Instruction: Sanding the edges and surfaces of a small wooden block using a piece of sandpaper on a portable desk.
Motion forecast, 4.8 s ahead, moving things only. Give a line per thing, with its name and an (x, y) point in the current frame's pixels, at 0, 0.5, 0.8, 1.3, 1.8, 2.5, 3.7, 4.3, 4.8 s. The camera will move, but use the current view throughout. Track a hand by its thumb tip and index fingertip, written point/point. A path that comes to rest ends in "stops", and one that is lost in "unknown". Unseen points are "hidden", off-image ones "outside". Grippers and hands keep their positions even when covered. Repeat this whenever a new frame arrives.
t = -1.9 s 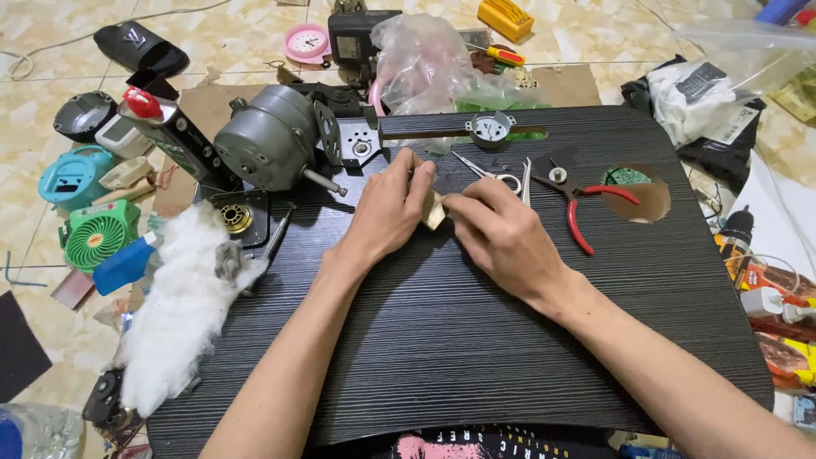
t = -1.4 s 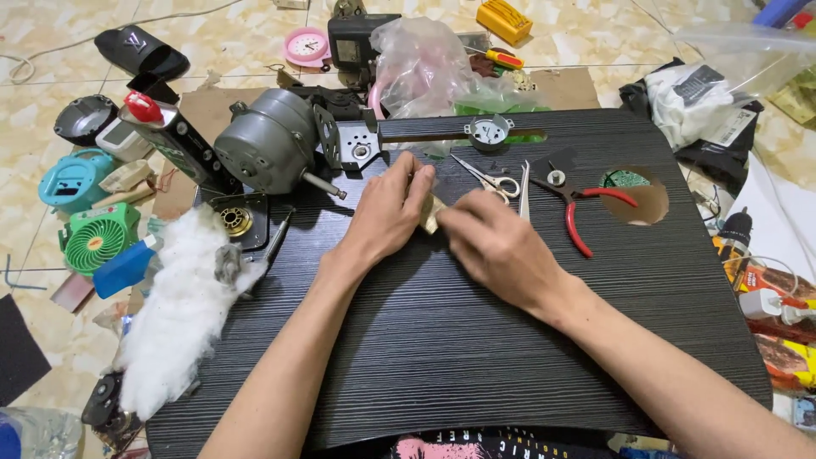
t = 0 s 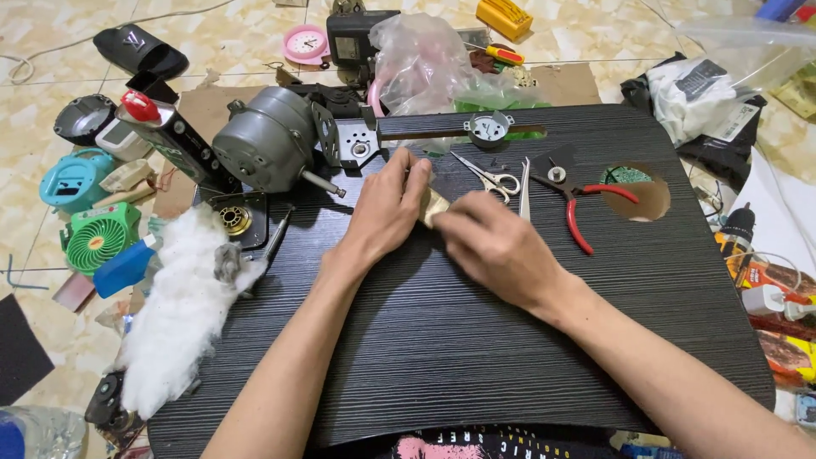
small wooden block: (433, 208) (431, 204) (433, 205) (433, 205) (434, 206) (435, 199) (433, 206) (425, 185) (432, 199)
left hand: (423, 163)/(426, 185) (420, 159)/(424, 184) (418, 158)/(424, 185) (417, 161)/(422, 185) (418, 159)/(423, 184) (416, 156)/(421, 181) (418, 160)/(421, 185) (400, 144)/(412, 168) (422, 152)/(427, 175)
right hand: (451, 228)/(438, 221) (450, 216)/(442, 208) (449, 223)/(444, 213) (443, 230)/(436, 226) (448, 223)/(436, 219) (440, 222)/(434, 222) (455, 214)/(441, 210) (458, 182)/(449, 177) (446, 199)/(439, 194)

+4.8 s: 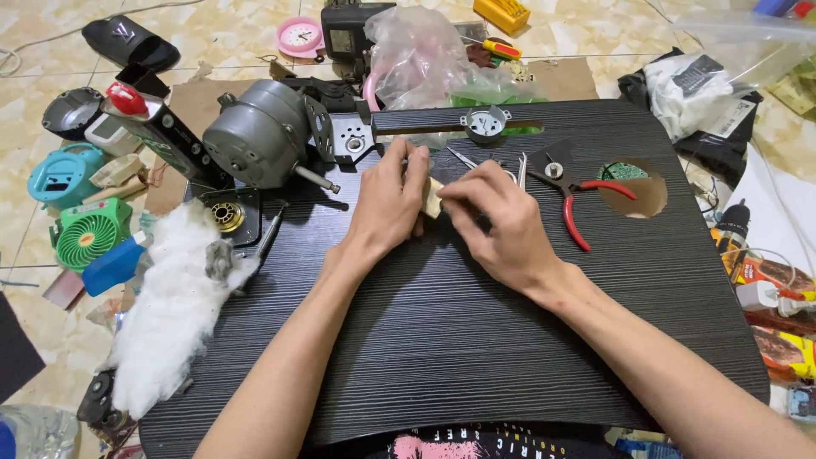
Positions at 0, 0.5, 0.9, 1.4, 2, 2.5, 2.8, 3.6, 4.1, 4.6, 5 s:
right hand: (447, 198)/(439, 193) (449, 213)/(438, 209) (461, 206)/(446, 200) (455, 211)/(443, 204) (465, 204)/(453, 198) (462, 212)/(449, 206) (460, 213)/(447, 209) (462, 208)/(451, 203) (464, 201)/(454, 194) (460, 195)/(456, 188) (463, 203)/(451, 200)

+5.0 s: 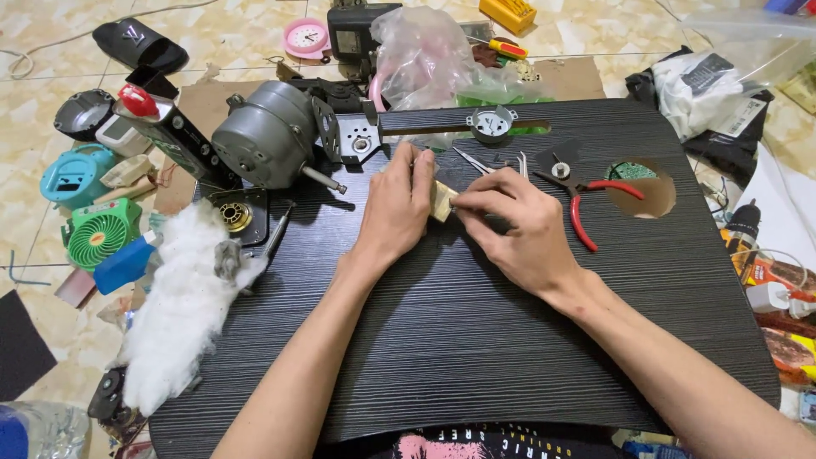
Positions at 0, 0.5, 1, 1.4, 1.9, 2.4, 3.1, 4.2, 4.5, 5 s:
right hand: (464, 204)/(452, 201) (464, 209)/(454, 201) (460, 209)/(450, 201) (460, 213)/(447, 207) (464, 208)/(453, 198) (465, 207)/(453, 200) (466, 207)/(453, 201) (464, 210)/(454, 203) (462, 218)/(451, 209) (457, 226)/(445, 220)

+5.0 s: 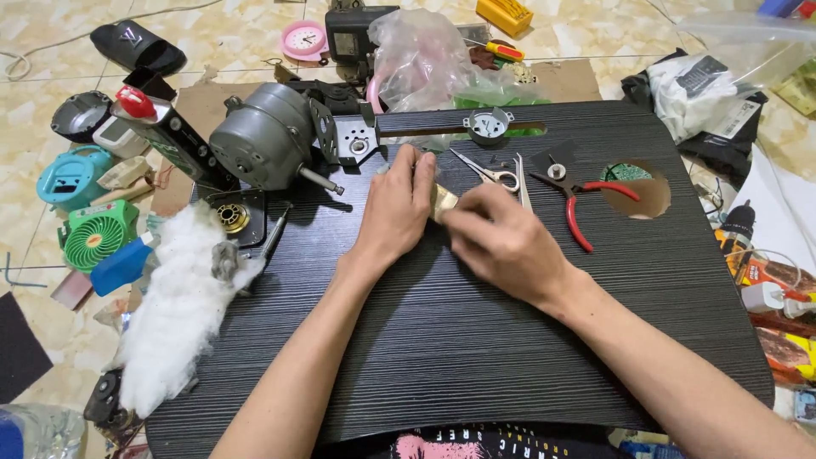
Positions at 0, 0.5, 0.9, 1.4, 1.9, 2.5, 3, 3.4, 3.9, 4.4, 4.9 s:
right hand: (455, 226)/(444, 220) (454, 227)/(442, 222) (457, 219)/(449, 209) (460, 215)/(456, 208) (457, 222)/(455, 215) (456, 227)/(453, 218) (457, 225)/(452, 214) (459, 221)/(453, 214) (459, 226)/(455, 217) (453, 234)/(448, 229) (453, 234)/(447, 232)

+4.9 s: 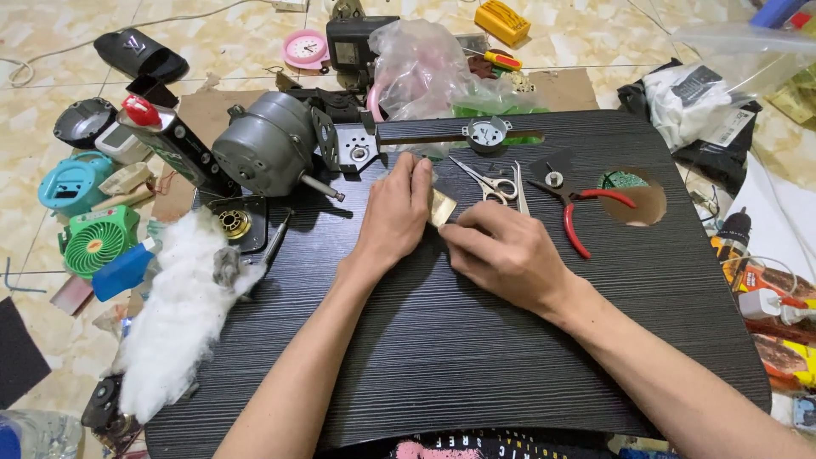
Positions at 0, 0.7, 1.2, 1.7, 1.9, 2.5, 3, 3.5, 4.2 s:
small dark piece of sandpaper: hidden hidden hidden hidden hidden hidden hidden (465, 167) (439, 168)
right hand: (451, 237)/(446, 235) (454, 234)/(446, 232) (454, 229)/(448, 223) (459, 217)/(452, 208) (456, 225)/(450, 216) (448, 232)/(439, 228) (449, 224)/(445, 218) (477, 171)/(461, 163) (438, 178)/(434, 166)

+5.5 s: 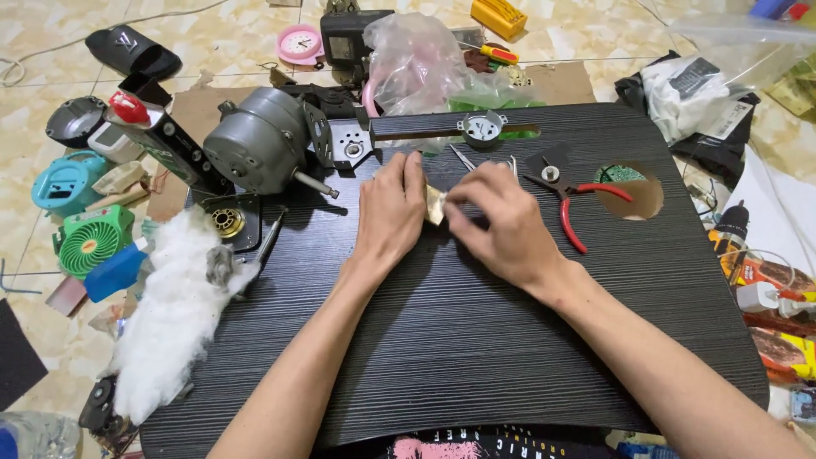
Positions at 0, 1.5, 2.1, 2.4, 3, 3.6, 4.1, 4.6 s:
small wooden block: (433, 204) (436, 204) (440, 207) (439, 206) (438, 208) (440, 207) (436, 188) (436, 190)
small dark piece of sandpaper: hidden (447, 196) (451, 198) (446, 198) (443, 201) (457, 205) (466, 205) (466, 216)
left hand: (415, 156)/(426, 189) (429, 150)/(431, 193) (429, 155)/(427, 195) (429, 155)/(428, 194) (431, 157)/(429, 196) (450, 172)/(445, 195) (449, 195)/(440, 179) (454, 167)/(437, 187)
right hand: (446, 204)/(451, 201) (453, 201)/(449, 190) (456, 201)/(456, 187) (447, 204)/(451, 190) (449, 205)/(453, 193) (462, 215)/(458, 203) (470, 206)/(461, 196) (465, 214)/(455, 207)

